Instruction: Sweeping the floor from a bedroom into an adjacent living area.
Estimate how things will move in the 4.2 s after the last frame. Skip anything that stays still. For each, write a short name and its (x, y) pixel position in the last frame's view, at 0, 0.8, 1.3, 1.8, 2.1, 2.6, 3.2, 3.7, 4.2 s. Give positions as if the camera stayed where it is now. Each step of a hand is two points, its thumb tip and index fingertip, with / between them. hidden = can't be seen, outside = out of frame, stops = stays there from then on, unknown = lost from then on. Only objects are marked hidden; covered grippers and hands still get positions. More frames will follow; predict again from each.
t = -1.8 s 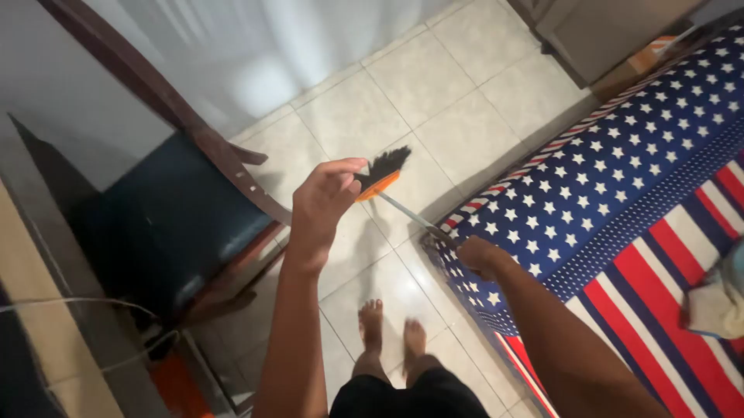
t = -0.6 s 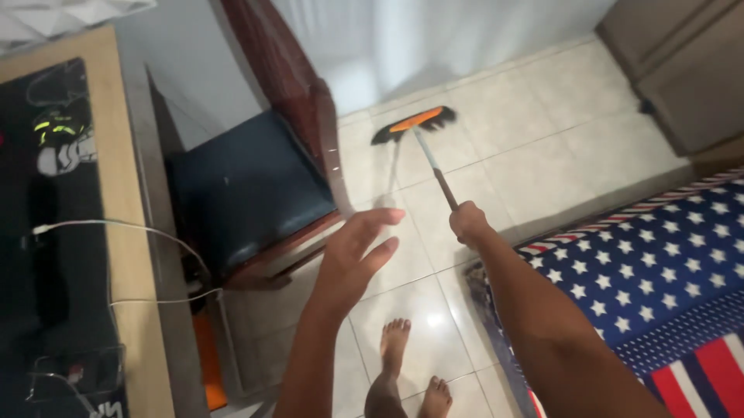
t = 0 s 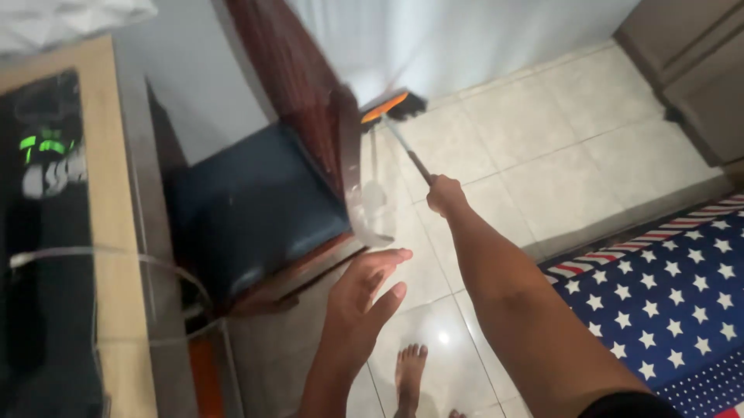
broom with orange head and black bristles: (403, 144) (476, 351) outside outside outside (364, 355) (379, 373) outside outside
left hand: (404, 289)/(405, 259) outside outside outside outside outside outside outside outside
right hand: (436, 194)/(432, 187) outside/(518, 410) outside outside outside (410, 417)/(415, 412) outside outside outside

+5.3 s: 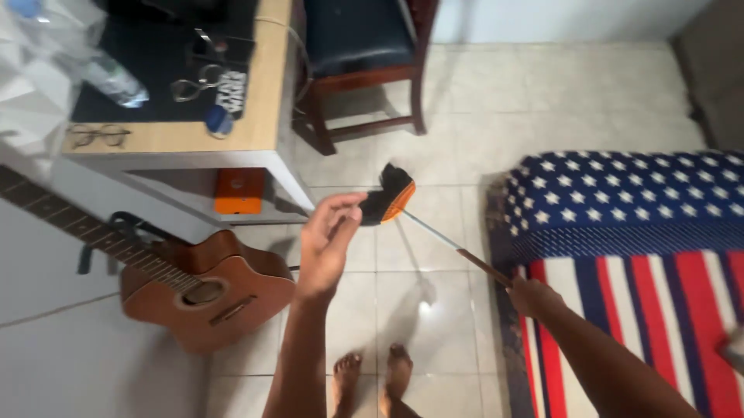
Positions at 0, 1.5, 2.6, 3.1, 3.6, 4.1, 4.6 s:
broom with orange head and black bristles: (442, 238) (381, 235) outside (385, 232) (405, 251) outside outside
left hand: (359, 213)/(360, 200) (223, 275)/(236, 256) outside (285, 310)/(300, 292) (297, 256)/(310, 244) outside outside
right hand: (509, 289)/(521, 287) (378, 284)/(381, 287) outside (401, 297)/(408, 309) (426, 327)/(431, 324) outside outside

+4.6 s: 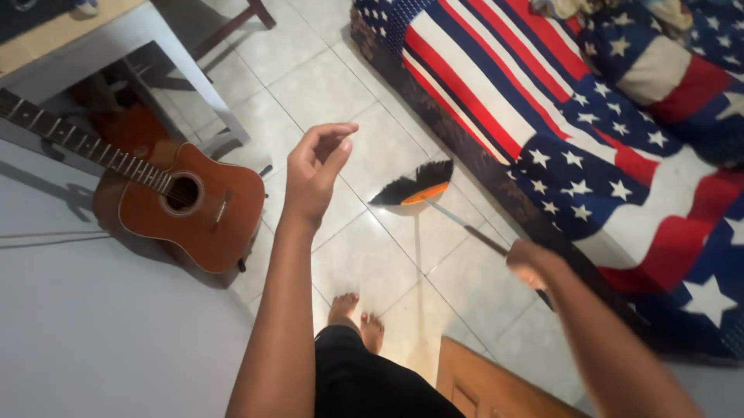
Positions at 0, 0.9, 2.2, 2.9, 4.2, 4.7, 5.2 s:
broom with orange head and black bristles: (457, 219) (320, 136) (262, 158) (445, 251) (385, 183) (453, 320) outside
left hand: (348, 144)/(350, 132) (224, 159)/(224, 146) (150, 159)/(150, 146) (248, 278)/(248, 262) (197, 225)/(216, 214) outside outside
right hand: (521, 265)/(513, 271) (373, 164)/(377, 173) (325, 166)/(329, 165) (514, 285)/(516, 288) (430, 228)/(433, 228) (480, 382)/(484, 375) outside

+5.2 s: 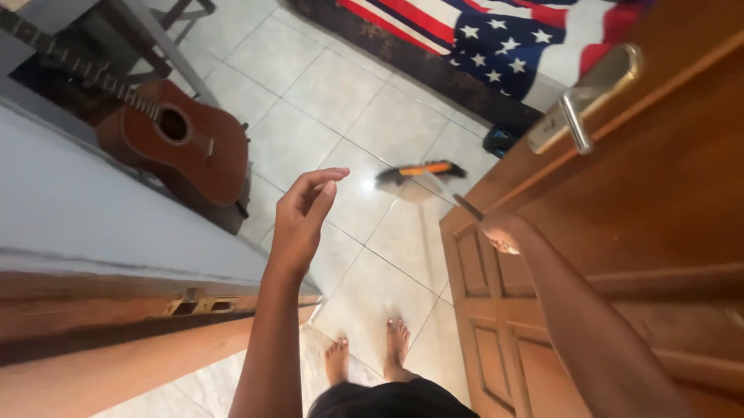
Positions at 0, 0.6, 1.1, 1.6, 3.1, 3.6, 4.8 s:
broom with orange head and black bristles: (449, 192) (433, 155) (396, 203) (369, 181) (480, 18) (551, 10) (579, 135)
left hand: (332, 186)/(342, 178) (303, 209)/(309, 196) (264, 203)/(274, 193) (260, 201)/(273, 185) outside outside outside
right hand: (488, 223)/(481, 229) (454, 200)/(452, 194) (424, 259)/(425, 249) (413, 216)/(415, 230) (516, 48)/(505, 57) (544, 37)/(535, 41) (533, 112)/(529, 120)

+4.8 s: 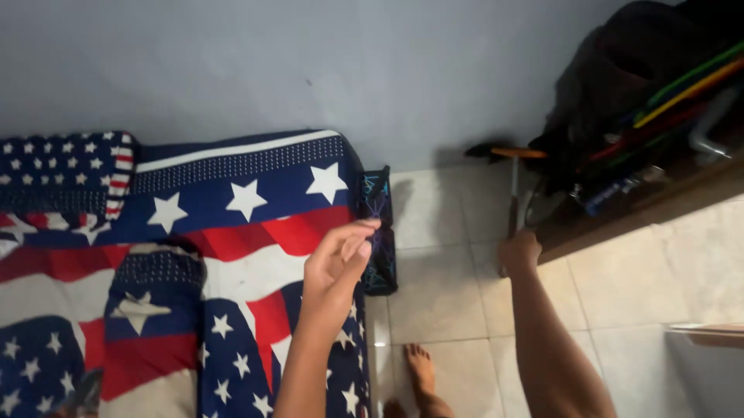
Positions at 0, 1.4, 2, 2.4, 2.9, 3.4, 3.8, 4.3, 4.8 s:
broom with orange head and black bristles: (515, 187) (429, 268) (402, 196) (415, 218) (449, 365) (475, 275) (490, 236) (476, 339) outside
left hand: (367, 249)/(372, 233) (266, 297)/(273, 282) (276, 314)/(280, 294) (283, 341)/(289, 320) outside outside outside/(334, 417) outside outside
right hand: (507, 242)/(513, 241) (467, 323)/(473, 317) (400, 240)/(406, 239) (423, 269)/(425, 266) outside/(475, 417) (505, 338)/(504, 327) (491, 297)/(489, 292) (504, 408)/(498, 406) outside

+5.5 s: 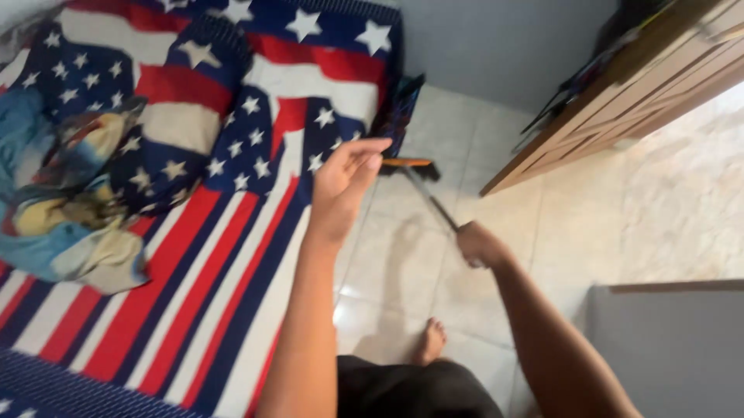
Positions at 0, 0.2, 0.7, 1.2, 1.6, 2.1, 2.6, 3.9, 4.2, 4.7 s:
broom with orange head and black bristles: (423, 190) (457, 197) (522, 191) (498, 159) (468, 170) (466, 181) (525, 197) outside outside (741, 242)
left hand: (375, 160)/(382, 146) (444, 161)/(445, 149) (518, 106)/(513, 99) (551, 87)/(534, 82) (684, 169)/(661, 163) outside outside outside outside outside
right hand: (468, 255)/(473, 252) (526, 253)/(529, 253) (607, 205)/(588, 202) (554, 158)/(544, 165) (511, 166)/(505, 166) (498, 178)/(498, 181) (556, 196)/(554, 197) outside outside (734, 198)/(718, 203)

